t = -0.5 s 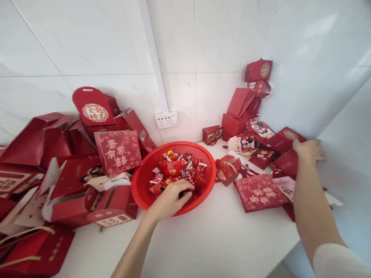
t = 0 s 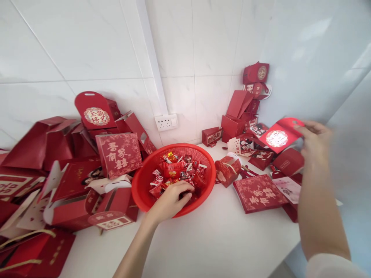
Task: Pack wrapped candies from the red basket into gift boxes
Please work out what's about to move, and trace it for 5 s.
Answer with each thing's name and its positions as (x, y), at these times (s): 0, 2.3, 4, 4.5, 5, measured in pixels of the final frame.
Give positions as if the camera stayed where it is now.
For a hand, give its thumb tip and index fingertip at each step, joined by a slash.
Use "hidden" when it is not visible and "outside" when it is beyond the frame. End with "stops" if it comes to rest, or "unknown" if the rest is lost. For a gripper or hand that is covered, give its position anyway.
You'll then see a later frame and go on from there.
red gift box with white interior: (281, 136) (201, 251) (188, 250) stops
left hand: (190, 192)/(195, 194) (184, 277)/(199, 228) (172, 204)/(180, 185) (174, 193)/(173, 193) (169, 173)/(167, 178)
right hand: (290, 121)/(294, 123) (217, 237)/(215, 215) (186, 199)/(177, 181) (187, 172)/(185, 165) (182, 180)/(177, 182)

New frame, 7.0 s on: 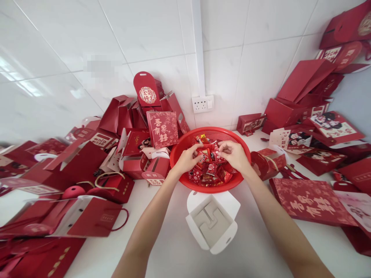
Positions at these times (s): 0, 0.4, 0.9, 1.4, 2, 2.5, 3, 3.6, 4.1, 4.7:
handful of red wrapped candies: (218, 152) (210, 152) (209, 153) (214, 148) (231, 140) (232, 139) (232, 141) (233, 142) (234, 141) (235, 140)
left hand: (202, 156)/(205, 149) (206, 161)/(211, 163) (209, 160)/(211, 162) (206, 157)/(207, 155) (214, 175)/(215, 165) (211, 170)/(216, 159) (212, 164)/(216, 160) (211, 151)/(212, 151) (216, 168)/(223, 157) (216, 155)/(216, 154)
right hand: (216, 152)/(216, 151) (213, 155)/(210, 154) (211, 161)/(206, 160) (212, 150)/(213, 148) (227, 141)/(228, 141) (228, 141)/(229, 142) (228, 141)/(229, 142) (230, 140)/(229, 140) (231, 140)/(231, 140) (232, 138)/(232, 138)

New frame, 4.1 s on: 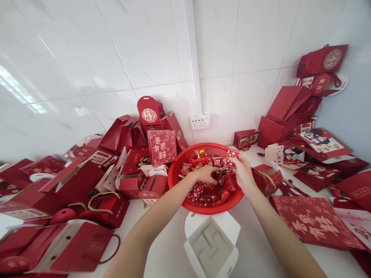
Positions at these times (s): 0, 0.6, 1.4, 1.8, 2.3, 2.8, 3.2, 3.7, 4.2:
left hand: (215, 185)/(222, 173) (215, 171)/(214, 171) (219, 184)/(217, 179) (217, 168)/(217, 165) (210, 174)/(213, 171) (219, 179)/(223, 180) (225, 195)/(230, 175) (222, 190)/(224, 185) (221, 176)/(214, 180)

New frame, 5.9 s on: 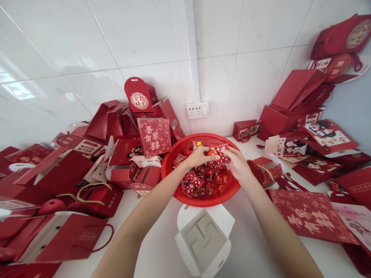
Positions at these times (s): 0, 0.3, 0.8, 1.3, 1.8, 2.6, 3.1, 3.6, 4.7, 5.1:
handful of red wrapped candies: (223, 153) (223, 154) (221, 154) (229, 152) (227, 152) (224, 154) (227, 153) (230, 152) stops
left hand: (222, 158)/(212, 159) (221, 154)/(213, 158) (222, 157)/(215, 158) (215, 184)/(217, 182) (207, 166)/(203, 165) (216, 148)/(209, 154) (211, 156)/(217, 157) (215, 168)/(211, 176) (212, 168)/(216, 164) (212, 173)/(211, 168)
right hand: (219, 149)/(219, 150) (219, 149)/(219, 150) (218, 149)/(220, 151) (226, 145)/(228, 146) (226, 146)/(227, 146) (221, 149)/(219, 143) (226, 146)/(229, 147) (230, 144)/(233, 146) (230, 144)/(229, 144) (229, 144)/(229, 145)

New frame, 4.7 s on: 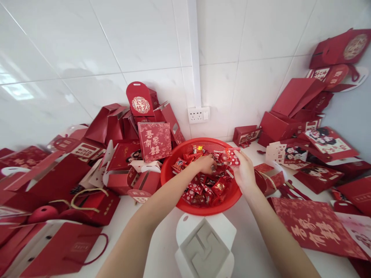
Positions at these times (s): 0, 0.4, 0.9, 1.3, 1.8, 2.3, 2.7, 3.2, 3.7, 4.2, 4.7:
left hand: (212, 174)/(217, 170) (213, 180)/(212, 174) (211, 181)/(215, 170) (208, 167)/(213, 165) (211, 154)/(214, 152) (213, 154)/(215, 143) (214, 153)/(214, 151) (210, 155)/(219, 152) (206, 160)/(212, 159) (215, 167)/(223, 162) (215, 169)/(220, 166)

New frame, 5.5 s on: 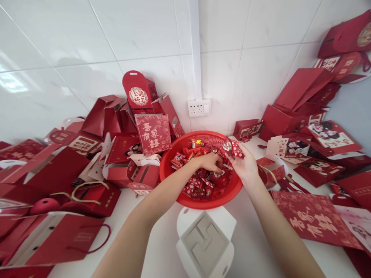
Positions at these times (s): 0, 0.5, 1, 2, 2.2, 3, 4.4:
handful of red wrapped candies: (233, 149) (235, 149) (235, 148) (189, 155) (190, 155) (192, 150) (193, 155)
left hand: (219, 172)/(220, 171) (216, 161)/(225, 154) (217, 159)/(222, 158) (179, 155)/(177, 147) (179, 153)/(179, 138) (183, 141)/(188, 140) (185, 141)/(187, 143)
right hand: (236, 142)/(237, 142) (238, 141)/(239, 141) (237, 141)/(238, 141) (194, 140)/(190, 143) (197, 139)/(193, 143) (191, 150)/(192, 148) (190, 162)/(193, 162)

